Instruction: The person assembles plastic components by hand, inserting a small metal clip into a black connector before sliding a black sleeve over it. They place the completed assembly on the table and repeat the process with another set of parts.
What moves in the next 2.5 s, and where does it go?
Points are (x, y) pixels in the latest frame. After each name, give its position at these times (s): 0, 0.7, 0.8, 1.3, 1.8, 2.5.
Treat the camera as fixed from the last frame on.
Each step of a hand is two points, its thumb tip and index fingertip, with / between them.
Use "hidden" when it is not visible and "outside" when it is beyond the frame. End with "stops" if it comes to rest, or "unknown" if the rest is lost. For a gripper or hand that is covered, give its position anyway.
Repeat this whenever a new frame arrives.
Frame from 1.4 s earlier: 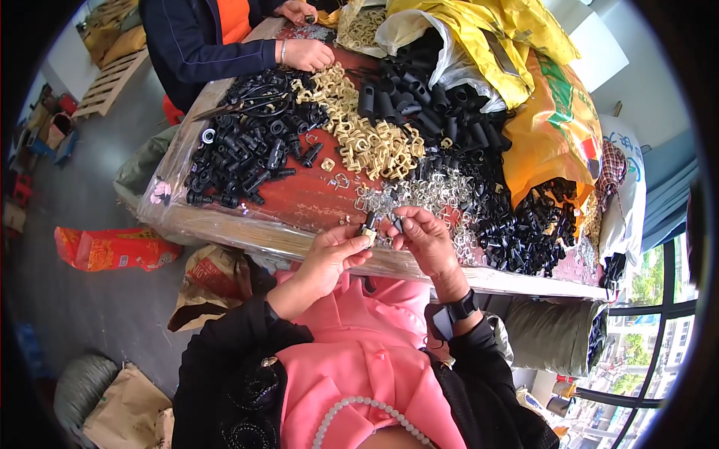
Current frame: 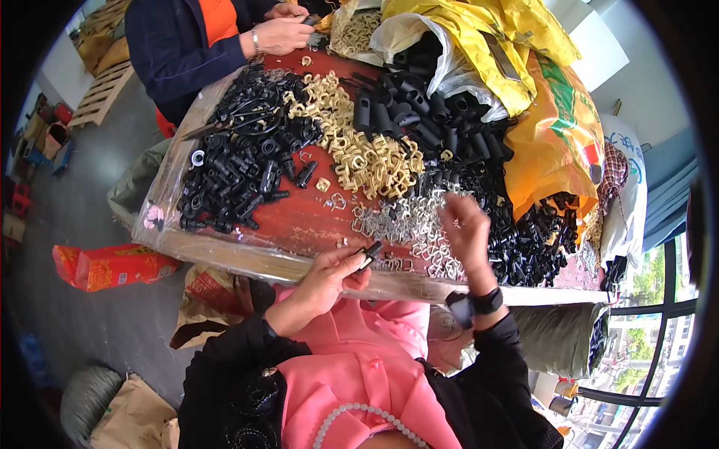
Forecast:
black connector with beige clip: (368, 255) (363, 246) (363, 249) (367, 272) (368, 281) hidden
black plastic sleeve: hidden (472, 156) (471, 162) (401, 268) (397, 281) (385, 289)
left hand: (358, 258)/(368, 260) (354, 252)/(362, 244) (354, 252)/(361, 246) (368, 273)/(375, 262) (366, 282)/(371, 272) (370, 277)/(376, 271)
right hand: (443, 209)/(446, 198) (467, 164)/(481, 160) (467, 170)/(482, 164) (410, 273)/(409, 255) (402, 283)/(395, 267) (390, 296)/(392, 272)

